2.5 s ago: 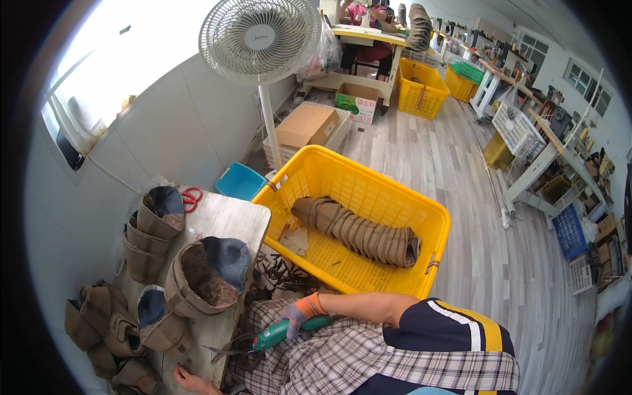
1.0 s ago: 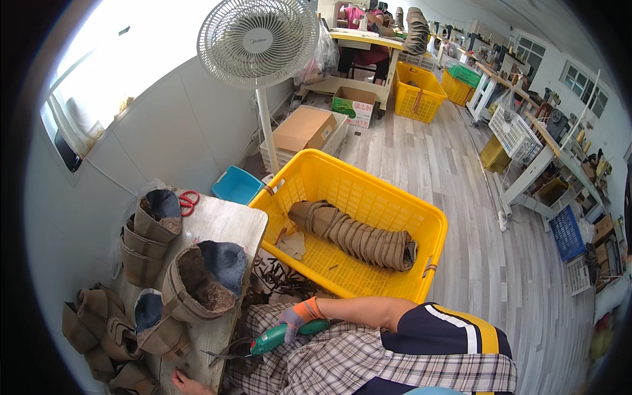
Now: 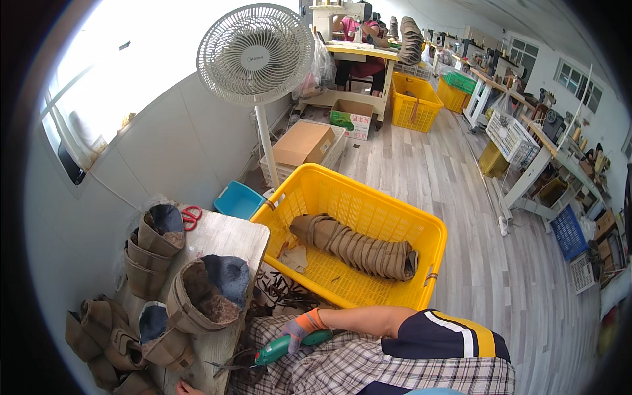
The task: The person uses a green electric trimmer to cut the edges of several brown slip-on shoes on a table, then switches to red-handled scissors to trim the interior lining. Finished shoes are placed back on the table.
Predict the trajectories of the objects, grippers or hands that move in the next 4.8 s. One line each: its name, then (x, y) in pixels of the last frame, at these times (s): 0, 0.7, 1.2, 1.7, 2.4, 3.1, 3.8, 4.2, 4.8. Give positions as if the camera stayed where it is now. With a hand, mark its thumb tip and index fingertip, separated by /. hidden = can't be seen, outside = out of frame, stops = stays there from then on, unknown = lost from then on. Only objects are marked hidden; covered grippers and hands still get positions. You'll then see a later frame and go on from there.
green electric trimmer: (281, 347) (282, 346) (282, 346) (283, 345) (304, 334) stops
bunch of brown trimmed strips: (235, 365) (235, 365) (235, 365) (235, 365) (235, 365) (247, 345) outside hidden hidden
left hand: (183, 382)/(181, 382) (183, 381)/(180, 380) (183, 382)/(182, 382) (182, 379)/(181, 379) (208, 391)/(202, 387) (258, 327)/(248, 335) outside (258, 379)/(247, 369) (267, 379)/(261, 379)
right hand: (291, 352)/(288, 346) (291, 354)/(286, 347) (292, 357)/(287, 348) (292, 355)/(284, 344) (322, 346)/(308, 331) stops

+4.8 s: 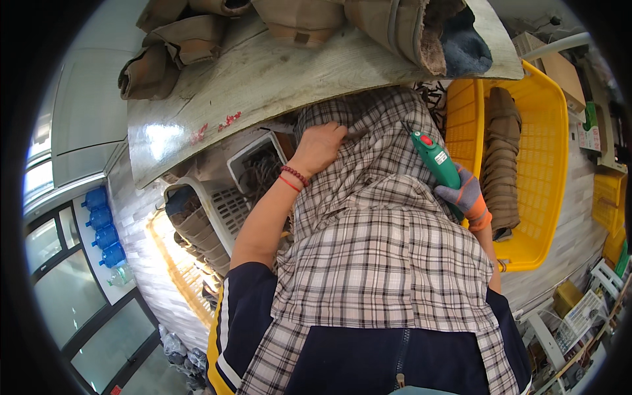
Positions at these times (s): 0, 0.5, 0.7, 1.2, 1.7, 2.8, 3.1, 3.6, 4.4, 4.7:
green electric trimmer: (437, 163) (435, 165) (430, 167) (418, 156) (425, 165) (436, 139) (424, 162) (432, 165) (489, 140) (477, 124)
brown shoe upper with white-edged lining: (301, 18) (301, 18) (301, 18) (301, 2) (278, 40) (239, 62) outside outside stops
brown fur-lined shoe upper: (375, 22) (375, 22) (375, 22) (375, 22) (375, 22) (375, 22) (375, 22) (375, 22) (332, 26) (276, 60)
brown fur-lined shoe upper: (433, 35) (433, 35) (433, 35) (433, 35) (433, 35) (433, 35) (433, 35) (433, 35) (388, 21) (335, 39)
left hand: (344, 141)/(339, 135) (265, 179)/(263, 171) (259, 106)/(270, 97) (262, 26)/(283, 22) (271, 81)/(268, 70) (185, 81)/(201, 65) (156, 36)/(160, 13) outside (292, 8)/(315, 4) (231, 51)/(251, 41)
right hand: (437, 191)/(441, 166) (434, 193)/(441, 165) (426, 191)/(436, 164) (420, 183)/(425, 161) (423, 188)/(432, 161) (428, 175)/(451, 130) (418, 192)/(436, 151) (425, 196)/(444, 157) (472, 168)/(498, 138) (462, 152)/(497, 115)

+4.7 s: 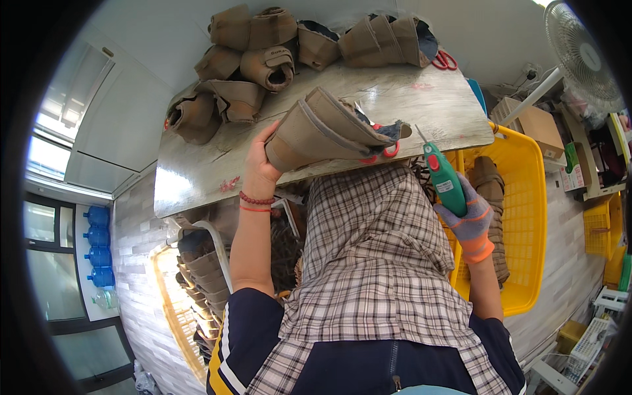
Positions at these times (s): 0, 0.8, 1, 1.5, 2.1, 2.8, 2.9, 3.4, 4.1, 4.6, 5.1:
green electric trimmer: (446, 184) (418, 186) (414, 184) (408, 179) (396, 165) (406, 141) (410, 136) (449, 149) (450, 166) (458, 176) (454, 171)
brown fur-lined shoe upper: (303, 136) (298, 150) (302, 151) (307, 145) (298, 134) (318, 135) (324, 133) (295, 129) (312, 84) (367, 99) (378, 102)
brown fur-lined shoe upper: (348, 125) (341, 136) (346, 135) (344, 114) (322, 94) (353, 87) (362, 88) (318, 110) (334, 86) stops
left hand: (274, 123)/(288, 118) (269, 139)/(285, 133) (273, 139)/(291, 132) (273, 145)/(289, 130) (303, 170)/(298, 145) (319, 192)/(332, 178) (320, 194)/(336, 181) (301, 167)/(299, 157) (257, 70)/(271, 64) (320, 80)/(330, 79) (336, 82)/(348, 79)
right hand: (438, 207)/(460, 173) (423, 205)/(437, 173) (418, 203)/(433, 172) (407, 206)/(425, 167) (392, 198)/(407, 156) (401, 171)/(408, 146) (405, 164)/(410, 143) (440, 169)/(447, 156) (439, 190)/(467, 158) (454, 194)/(480, 168) (446, 195)/(472, 165)

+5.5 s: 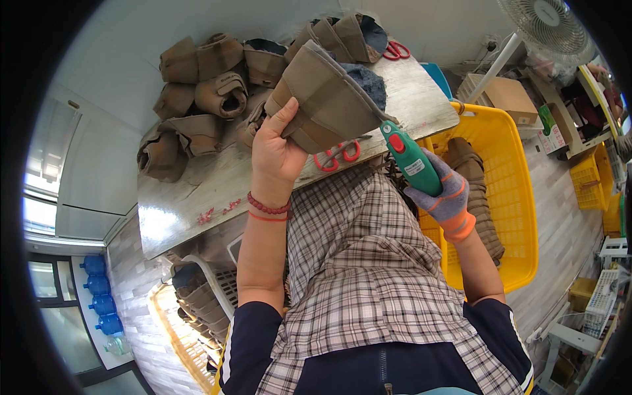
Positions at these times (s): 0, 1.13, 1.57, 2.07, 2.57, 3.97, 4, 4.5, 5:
green electric trimmer: (412, 161) (425, 132) (462, 150) (455, 161) (462, 170) (463, 180) (462, 180) (456, 179) (427, 166)
brown fur-lined shoe upper: (321, 99) (344, 101) (268, 97) (251, 120) outside (296, 41) stops
brown fur-lined shoe upper: (252, 123) (252, 123) (254, 114) (256, 106) outside (274, 31) stops
brown fur-lined shoe upper: (306, 40) (306, 40) (306, 40) (306, 40) (306, 40) (308, 50) (309, 49) (329, 75) (256, 103)
brown fur-lined shoe upper: (331, 39) (331, 39) (331, 39) (331, 39) (331, 39) (331, 39) (331, 39) (354, 62) (343, 74)
brown fur-lined shoe upper: (363, 38) (363, 38) (363, 38) (363, 38) (363, 38) (363, 38) (363, 38) (379, 52) (370, 54)
left hand: (289, 101)/(302, 83) (327, 176)/(335, 165) (283, 156)/(283, 143) (258, 151)/(255, 145) (164, 24)/(157, 11) (298, 61)/(289, 65) (300, 60)/(293, 64) (325, 79)/(323, 84) (220, 96)/(235, 86)
right hand: (405, 193)/(423, 152) (419, 163)/(422, 145) (458, 165)/(457, 162) (452, 180)/(452, 173) (453, 189)/(460, 178) (455, 196)/(461, 188) (455, 196)/(461, 188) (450, 196)/(455, 188) (418, 191)/(433, 165)

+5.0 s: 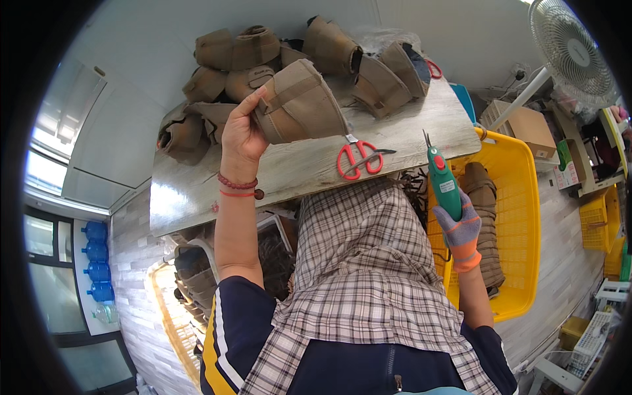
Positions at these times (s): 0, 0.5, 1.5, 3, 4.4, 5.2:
green electric trimmer: (445, 187) (411, 190) (403, 193) (403, 170) (446, 194) (425, 183)
brown fur-lined shoe upper: (298, 104) (296, 135) (312, 140) (326, 116) (263, 158) (263, 158)
brown fur-lined shoe upper: (379, 86) (379, 86) (379, 86) (379, 86) (379, 86) (301, 97)
left hand: (259, 89)/(273, 82) (251, 130)/(259, 124) (268, 133)/(280, 126) (329, 187)/(336, 174) (355, 103)/(356, 105) (252, 78)/(271, 72)
right hand: (434, 210)/(451, 187) (413, 208)/(430, 179) (406, 212)/(424, 181) (395, 204)/(409, 172) (439, 214)/(447, 199) (417, 206)/(443, 175)

